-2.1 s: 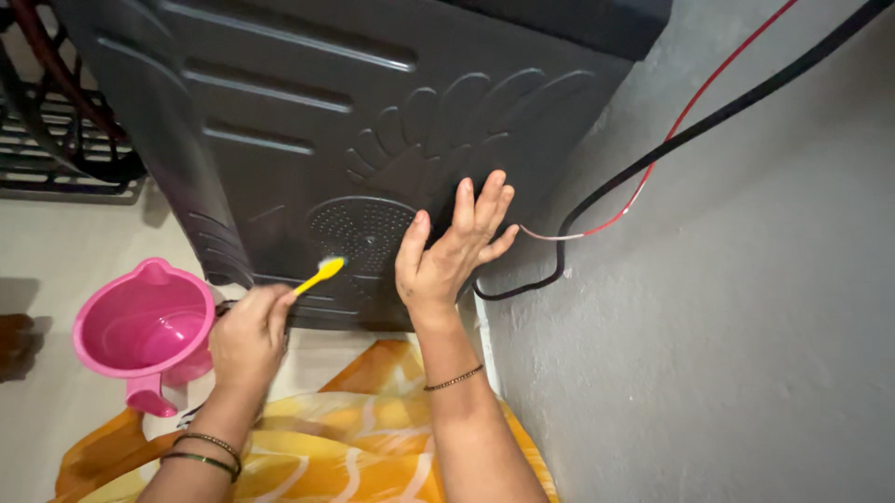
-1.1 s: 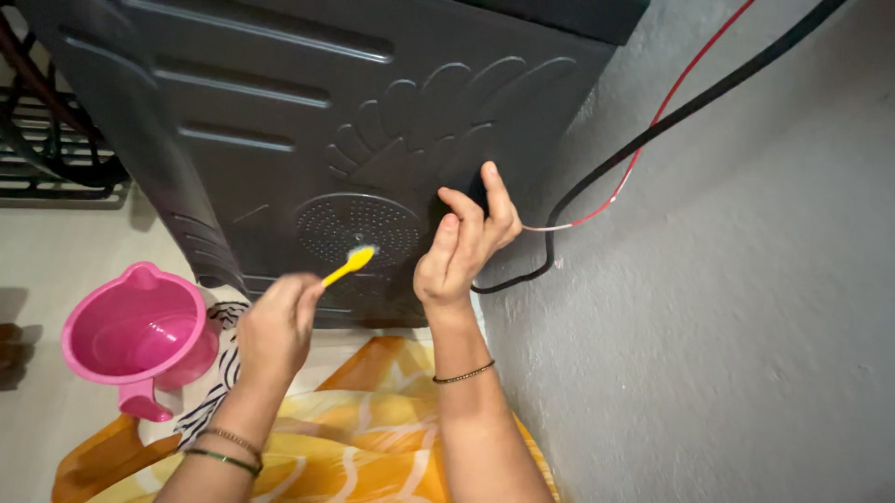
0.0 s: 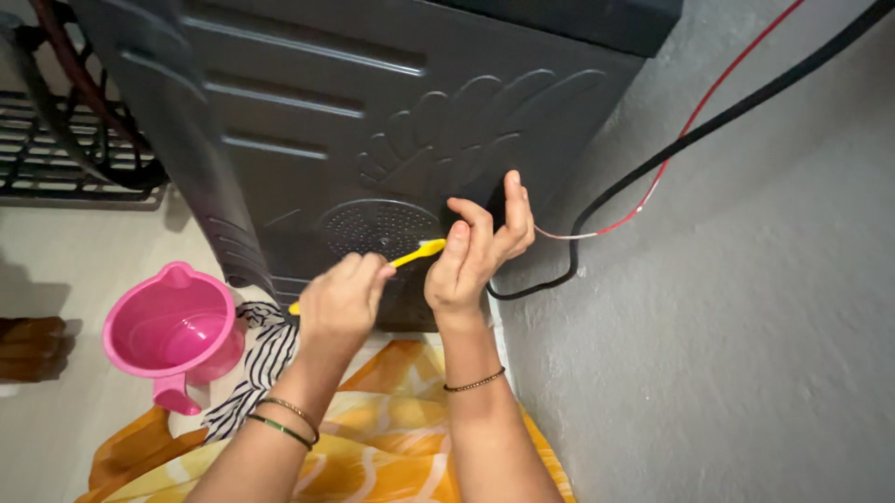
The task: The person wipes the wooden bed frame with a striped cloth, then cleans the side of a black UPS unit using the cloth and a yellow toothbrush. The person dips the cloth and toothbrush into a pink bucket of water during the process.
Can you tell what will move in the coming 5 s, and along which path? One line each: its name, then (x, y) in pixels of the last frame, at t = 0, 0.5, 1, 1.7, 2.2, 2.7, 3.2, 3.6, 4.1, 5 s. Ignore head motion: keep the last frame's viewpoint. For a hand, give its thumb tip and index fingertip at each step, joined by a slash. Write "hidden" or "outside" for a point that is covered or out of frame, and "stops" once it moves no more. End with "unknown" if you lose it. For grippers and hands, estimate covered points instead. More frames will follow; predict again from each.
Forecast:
yellow toothbrush: (371, 272) (346, 246) (339, 246) (361, 267) (310, 292) (297, 276) (275, 267) (285, 282) (292, 250) (313, 254)
left hand: (382, 268)/(372, 272) (360, 242)/(356, 244) (370, 241)/(346, 250) (399, 263)/(374, 267) (351, 291)/(328, 290) (328, 273)/(311, 275) (294, 264)/(283, 266) (313, 275)/(294, 276) (304, 248)/(303, 249) (342, 250)/(321, 249)
right hand: (463, 225)/(457, 204) (495, 239)/(477, 221) (492, 234)/(476, 218) (486, 236)/(472, 219) (482, 235)/(468, 220) (477, 231)/(463, 219) (474, 231)/(461, 219) (471, 230)/(459, 221) (470, 230)/(457, 220) (461, 229)/(451, 219)

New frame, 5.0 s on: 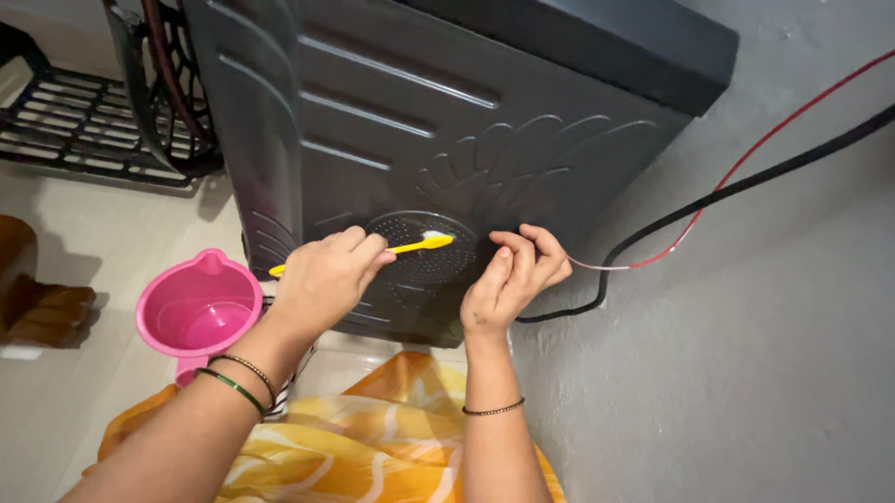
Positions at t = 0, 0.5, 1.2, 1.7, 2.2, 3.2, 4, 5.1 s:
yellow toothbrush: (364, 256) (335, 266) (312, 256) (380, 247) (252, 298) (193, 322) stops
black-and-white striped cloth: (287, 388) (287, 388) (287, 388) (287, 388) (287, 388) (180, 391) (353, 237) (317, 272)
left hand: (390, 255)/(371, 252) (357, 270)/(340, 271) (319, 248)/(309, 251) (393, 245)/(377, 249) (242, 312)/(258, 317) (229, 360)/(237, 393) (343, 290)/(342, 259) (283, 320)/(282, 300)
right hand: (503, 250)/(493, 240) (499, 249)/(490, 240) (491, 255)/(488, 244) (490, 254)/(486, 244) (448, 263)/(443, 250) (271, 402)/(250, 388) (459, 228)/(467, 215) (445, 242)/(461, 233)

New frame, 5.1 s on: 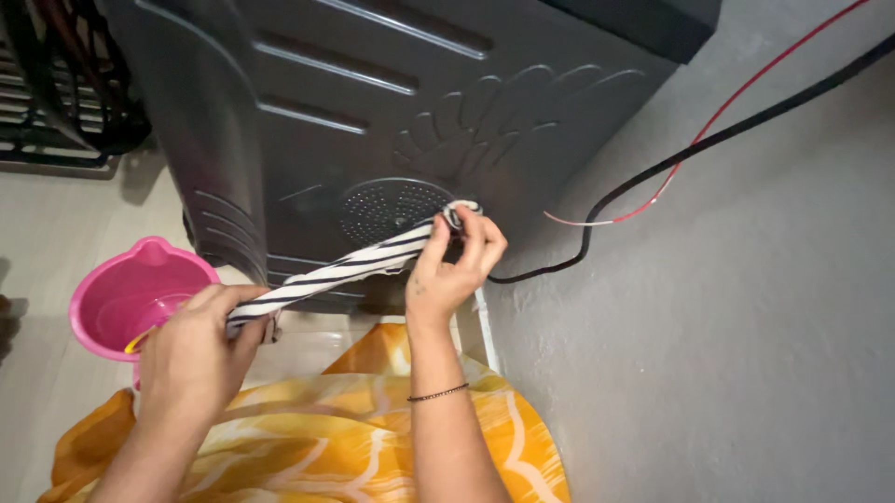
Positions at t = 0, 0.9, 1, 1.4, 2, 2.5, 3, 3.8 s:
black-and-white striped cloth: (357, 265) (273, 221) (237, 245) (210, 225) (255, 262) (250, 256) (357, 212) (426, 192)
left hand: (266, 321)/(262, 299) (242, 312)/(237, 285) (242, 310)/(237, 285) (240, 311)/(234, 287) (255, 322)/(253, 296) (278, 332)/(265, 298) (334, 226)/(334, 218) (394, 204)/(396, 199)
right hand: (441, 220)/(457, 209) (367, 214)/(372, 191) (337, 213)/(333, 185) (318, 189)/(313, 159) (360, 236)/(364, 225) (323, 253)/(321, 236) (371, 252)/(358, 229) (463, 214)/(444, 178)

